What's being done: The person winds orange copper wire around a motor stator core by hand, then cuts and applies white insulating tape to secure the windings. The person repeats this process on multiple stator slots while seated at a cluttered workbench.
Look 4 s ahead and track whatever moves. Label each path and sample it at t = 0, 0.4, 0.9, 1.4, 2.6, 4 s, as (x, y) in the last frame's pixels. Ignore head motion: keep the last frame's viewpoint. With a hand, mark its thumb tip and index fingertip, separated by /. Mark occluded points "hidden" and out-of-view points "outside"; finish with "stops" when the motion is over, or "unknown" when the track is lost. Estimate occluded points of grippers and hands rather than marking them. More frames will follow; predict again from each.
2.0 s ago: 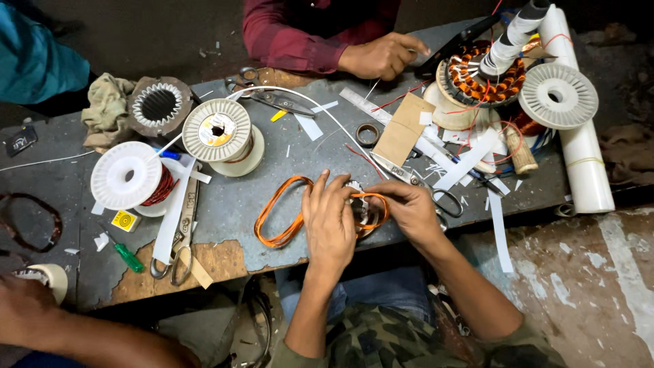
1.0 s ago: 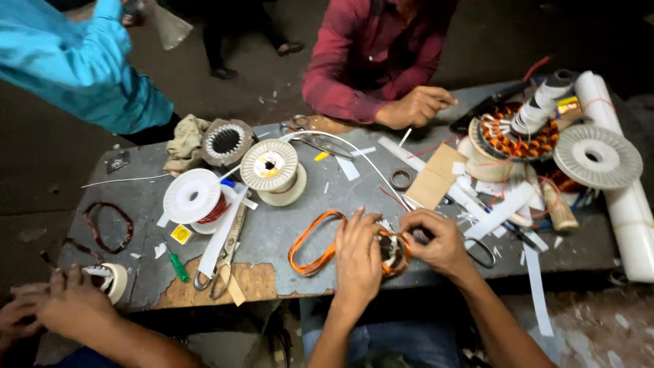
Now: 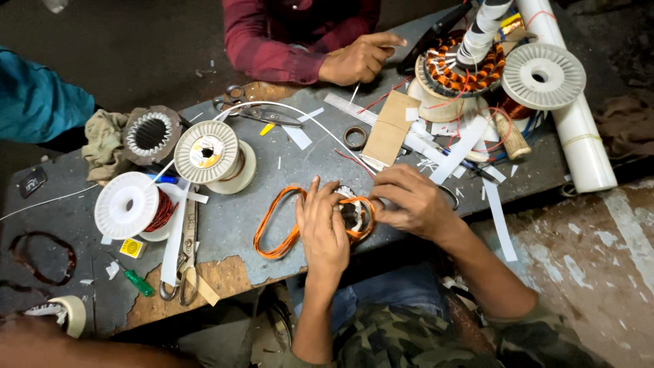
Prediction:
small motor stator core: (350, 214) (351, 213) (349, 213) (348, 217) (340, 218) (328, 218)
orange copper wire coil: (359, 218) (361, 217) (363, 212) (362, 212) (354, 201) (320, 209)
left hand: (335, 209)/(342, 197) (333, 210)/(341, 198) (329, 209)/(337, 202) (361, 238)/(332, 189) (340, 230)/(332, 210) (302, 239)/(307, 226)
right hand: (375, 208)/(377, 194) (527, 163)/(533, 153) (401, 180)/(371, 190) (401, 177)/(376, 194) (412, 206)/(361, 196) (331, 217)/(324, 217)

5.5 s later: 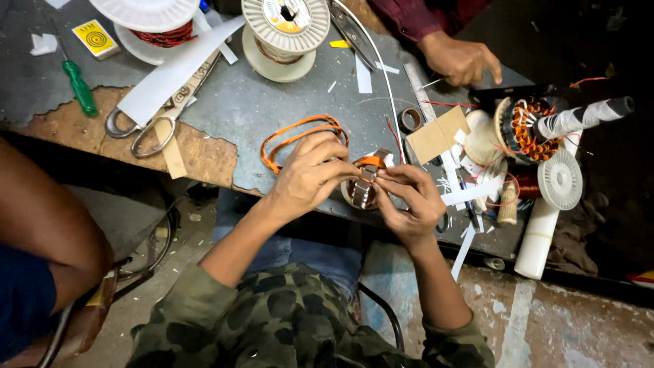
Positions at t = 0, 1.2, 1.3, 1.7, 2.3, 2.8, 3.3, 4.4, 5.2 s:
small motor stator core: (368, 182) (366, 184) (368, 186) (372, 177) (388, 180) stops
orange copper wire coil: (368, 167) (368, 166) (370, 169) (376, 161) (390, 172) stops
steel scissors with dark handles: (431, 198) (431, 198) (431, 198) (431, 198) (443, 199) (474, 222) (437, 285) (406, 247) (408, 246)
long white insulating strip: (470, 193) (470, 193) (470, 193) (470, 193) (470, 193) (473, 212) (460, 204) (445, 204) (447, 198)
left hand: (349, 182)/(355, 172) (351, 177)/(352, 168) (351, 178)/(352, 169) (357, 176)/(359, 165) (413, 255)/(435, 235) (421, 253)/(436, 241) (433, 225)/(440, 213) (422, 212)/(418, 197) (423, 208)/(421, 191)
right hand: (377, 184)/(382, 179) (376, 192)/(377, 183) (376, 192)/(377, 185) (383, 192)/(380, 181) (451, 236)/(467, 215) (485, 263)/(507, 225) (418, 302)/(435, 276) (395, 274)/(403, 234) (393, 278)/(404, 235)

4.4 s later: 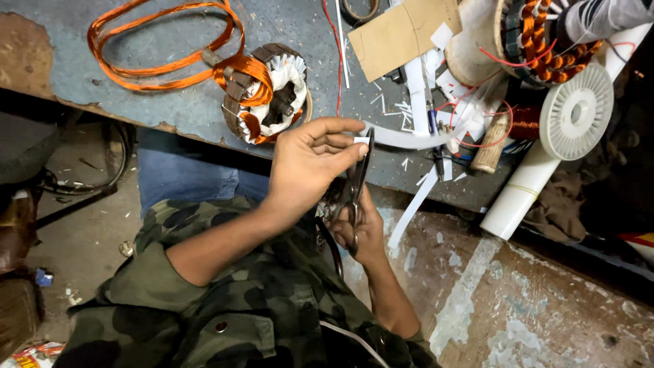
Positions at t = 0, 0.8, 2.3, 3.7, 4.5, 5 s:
small motor stator core: (265, 94) (265, 94) (265, 94) (265, 94) (277, 85) (271, 91)
orange copper wire coil: (245, 80) (245, 80) (245, 80) (245, 80) (265, 58) (259, 64)
steel scissors with dark handles: (358, 189) (360, 189) (396, 126) (387, 94) stops
long white insulating strip: (409, 140) (412, 131) (458, 131) stops
small white insulating piece: hidden (357, 141) (341, 193) (333, 118) (303, 95) (295, 99)
left hand: (361, 150)/(361, 128) (359, 146)/(362, 119) (337, 193)/(345, 172) (262, 110)/(258, 93) (267, 89)/(267, 66) (264, 88)/(264, 69)
right hand: (334, 221)/(355, 173) (330, 226)/(357, 174) (382, 183)/(392, 155) (342, 124)/(350, 117) (315, 100)/(310, 91) (302, 111)/(304, 88)

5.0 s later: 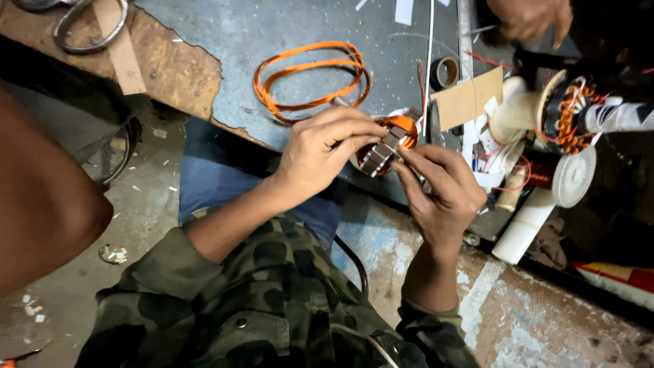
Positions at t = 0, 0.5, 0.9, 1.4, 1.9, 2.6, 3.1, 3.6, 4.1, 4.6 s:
small motor stator core: (387, 145) (389, 154) (390, 155) (397, 155) (405, 153) (409, 142) (403, 149) (415, 148) (415, 154) (411, 157)
orange copper wire coil: (399, 129) (400, 137) (401, 140) (412, 140) (415, 138) (417, 136) (396, 166) (407, 172) (408, 172) (398, 176)
left hand: (372, 139)/(380, 125) (373, 146)/(381, 136) (375, 145)/(383, 137) (394, 137)/(407, 94) (384, 161)/(420, 144) (384, 190)/(372, 144) (372, 189)/(372, 140) (378, 167)/(397, 145) (386, 176)/(382, 168) (396, 166)/(393, 161)
right hand: (396, 161)/(411, 146) (403, 161)/(409, 158) (406, 163)/(405, 157) (422, 158)/(449, 127) (413, 157)/(429, 148) (378, 165)/(453, 100) (377, 178)/(435, 116) (392, 178)/(427, 156) (403, 182)/(408, 181) (391, 191)/(393, 187)

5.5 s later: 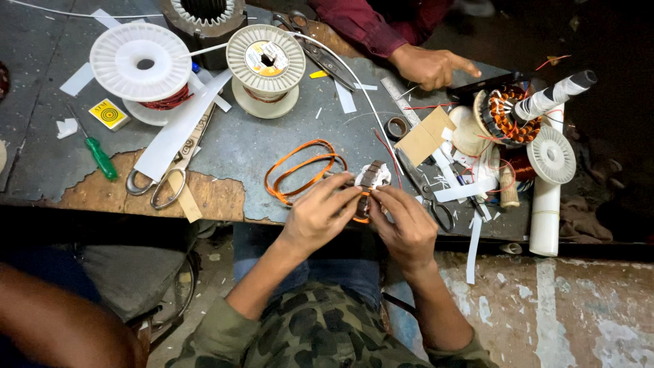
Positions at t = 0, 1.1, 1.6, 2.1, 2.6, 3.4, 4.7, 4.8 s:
left hand: (356, 200)/(356, 185) (353, 188)/(353, 182) (354, 189)/(354, 184) (356, 190)/(352, 185) (353, 190)/(350, 184) (354, 195)/(353, 184) (352, 191)/(371, 155) (357, 188)/(373, 155)
right hand: (373, 199)/(378, 190) (377, 188)/(383, 182) (377, 192)/(381, 188) (375, 193)/(380, 187) (374, 192)/(379, 187) (372, 194)/(378, 189) (372, 191)/(380, 158) (372, 192)/(380, 162)

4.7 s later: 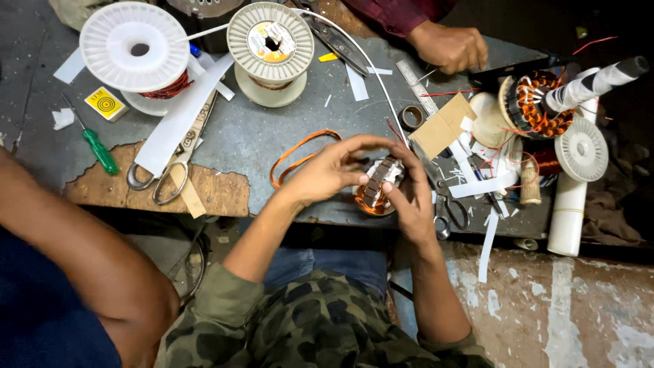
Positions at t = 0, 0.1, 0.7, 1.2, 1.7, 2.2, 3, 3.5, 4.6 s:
orange copper wire coil: (370, 201) (370, 201) (378, 194) (375, 192) (372, 189) (365, 184) (369, 179) (369, 181) (362, 183)
left hand: (364, 186)/(386, 147) (369, 183)/(387, 147) (361, 178)/(370, 150) (359, 213)/(367, 196) (364, 193)/(373, 173) (362, 185)/(367, 156) (363, 177)/(365, 156) (366, 176)/(365, 157) (365, 173)/(358, 167)
right hand: (385, 186)/(395, 150) (385, 187)/(395, 154) (399, 198)/(420, 165) (375, 209)/(380, 204) (382, 192)/(387, 186) (381, 191)/(387, 180) (385, 185)/(390, 178) (387, 184)/(392, 177) (382, 186)/(388, 180)

